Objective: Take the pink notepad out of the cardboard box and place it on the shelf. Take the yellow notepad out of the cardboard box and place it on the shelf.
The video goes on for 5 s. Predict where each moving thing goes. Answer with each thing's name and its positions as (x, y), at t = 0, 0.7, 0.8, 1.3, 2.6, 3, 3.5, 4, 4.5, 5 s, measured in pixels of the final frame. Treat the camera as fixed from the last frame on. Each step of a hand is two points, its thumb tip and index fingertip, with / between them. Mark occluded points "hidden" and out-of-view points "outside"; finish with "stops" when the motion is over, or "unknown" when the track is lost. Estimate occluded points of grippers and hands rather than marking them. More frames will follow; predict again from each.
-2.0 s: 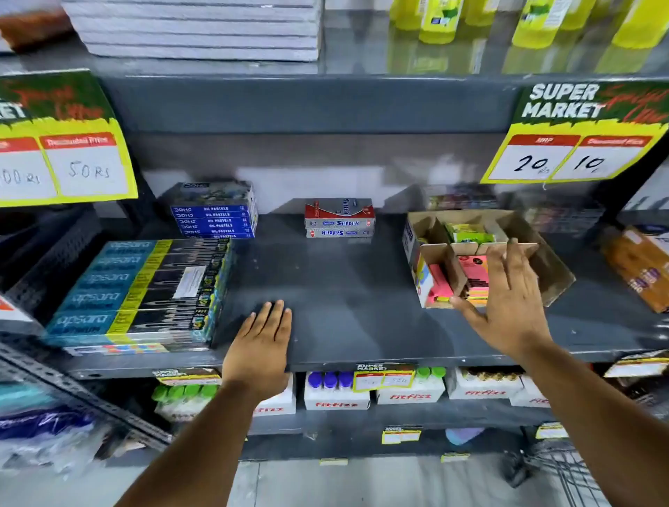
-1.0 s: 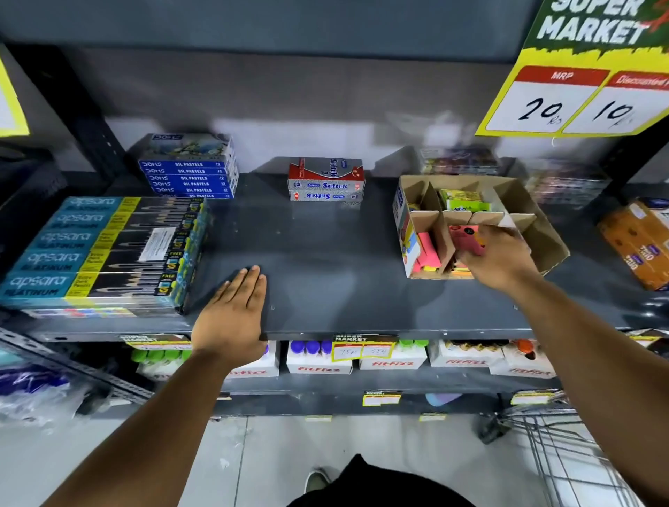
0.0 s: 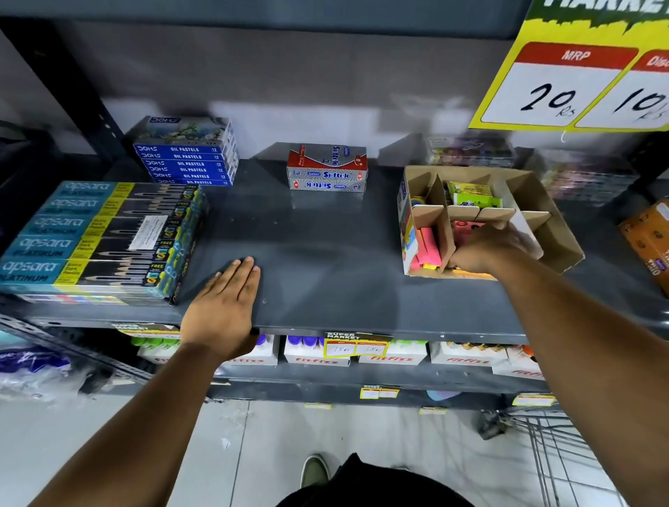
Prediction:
pink notepad: (470, 234) (487, 227) (498, 209) (363, 238) (367, 277) (368, 277) (368, 278) (305, 227) (299, 234) (298, 233)
left hand: (257, 320)/(252, 266) (253, 325)/(250, 269) (251, 327)/(250, 271) (252, 330)/(252, 270) (255, 319)/(243, 265) (254, 324)/(244, 268) (254, 327)/(244, 268) (250, 323)/(244, 274) (244, 308)/(243, 274) (252, 321)/(242, 266)
right hand: (440, 255)/(481, 231) (465, 258)/(530, 207) (467, 245)/(535, 199) (346, 272)/(407, 207) (376, 323)/(353, 229) (382, 317)/(352, 233) (374, 312)/(345, 224) (304, 260)/(302, 199) (300, 264)/(294, 210) (385, 315)/(350, 241)

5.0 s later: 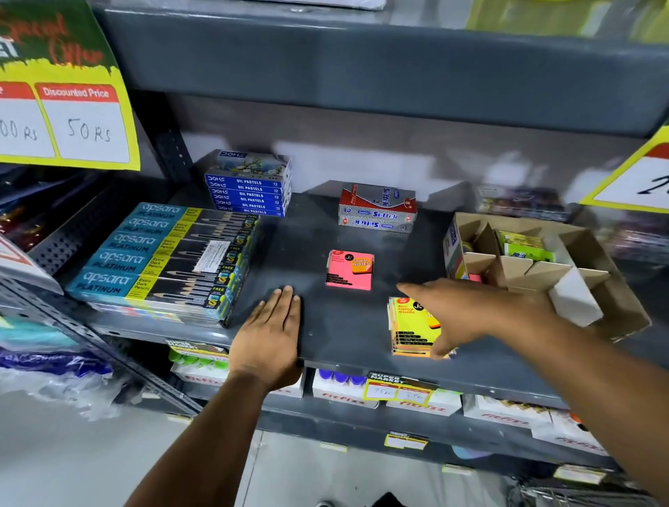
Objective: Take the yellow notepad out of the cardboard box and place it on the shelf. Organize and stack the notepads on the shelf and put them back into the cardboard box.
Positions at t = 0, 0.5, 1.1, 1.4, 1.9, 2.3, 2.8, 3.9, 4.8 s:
yellow notepad: (420, 322) (416, 259) (412, 274) stops
orange notepad: hidden (422, 326) (422, 326) (419, 325) (382, 295) (347, 324) stops
pink notepad: hidden hidden hidden hidden (430, 328) (430, 328) (421, 330) (348, 265) (351, 273)
yellow notepad: hidden hidden hidden hidden hidden hidden hidden (420, 330) (416, 296)
right hand: (433, 362)/(399, 282) (417, 290)/(403, 220) (413, 288)/(397, 231) (432, 362)/(407, 278) (385, 330)/(370, 248) (348, 352)/(337, 275) (422, 364)/(395, 282) (351, 292)/(342, 228) (416, 330)/(397, 253)

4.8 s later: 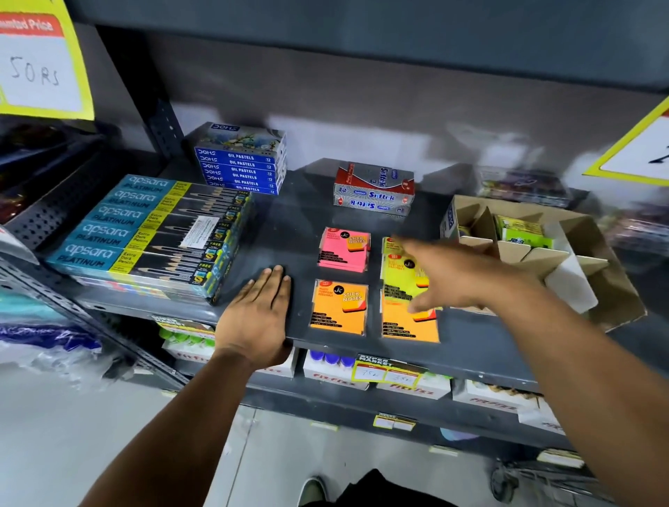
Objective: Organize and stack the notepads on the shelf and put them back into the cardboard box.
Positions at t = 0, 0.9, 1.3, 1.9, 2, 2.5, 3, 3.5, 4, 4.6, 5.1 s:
pink notepad: (345, 249) (345, 249) (345, 249) (345, 249) (345, 249) (345, 249) (345, 249) (345, 249) (331, 265) (330, 264) (394, 263)
yellow notepad: (408, 278) (403, 256) (392, 262) stops
orange notepad: (410, 319) (410, 319) (410, 319) (374, 297) (351, 295) (335, 306) (336, 305) (340, 241) (338, 246) (338, 244) (399, 239)
right hand: (406, 313)/(391, 234) (404, 282)/(393, 228) (391, 313)/(378, 243) (363, 326)/(351, 247) (344, 323)/(332, 248) (329, 333)/(318, 257) (341, 334)/(332, 259) (347, 269)/(340, 206) (341, 280)/(337, 223) (343, 276)/(340, 234) (404, 270)/(389, 217)

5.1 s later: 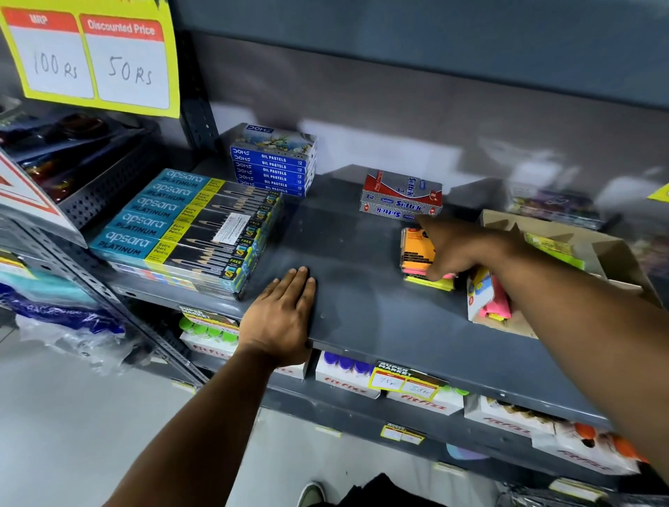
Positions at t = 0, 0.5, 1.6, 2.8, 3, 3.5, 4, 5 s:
yellow notepad: (428, 281) (427, 284) (446, 276) hidden hidden hidden hidden hidden
orange notepad: (425, 250) (426, 255) (430, 238) (576, 291) (566, 294) (549, 308) (546, 305) (566, 309)
left hand: (306, 338)/(307, 282) (307, 337)/(307, 281) (304, 345)/(305, 286) (342, 357)/(315, 273) (380, 352)/(346, 278) (602, 402)/(532, 345) (620, 345)/(618, 354) (622, 336)/(563, 320)
right hand: (428, 281)/(416, 227) (432, 293)/(417, 244) (437, 277)/(431, 233) (581, 337)/(573, 265) (570, 337)/(557, 268) (555, 354)/(540, 297) (554, 352)/(542, 299) (561, 338)/(560, 264)

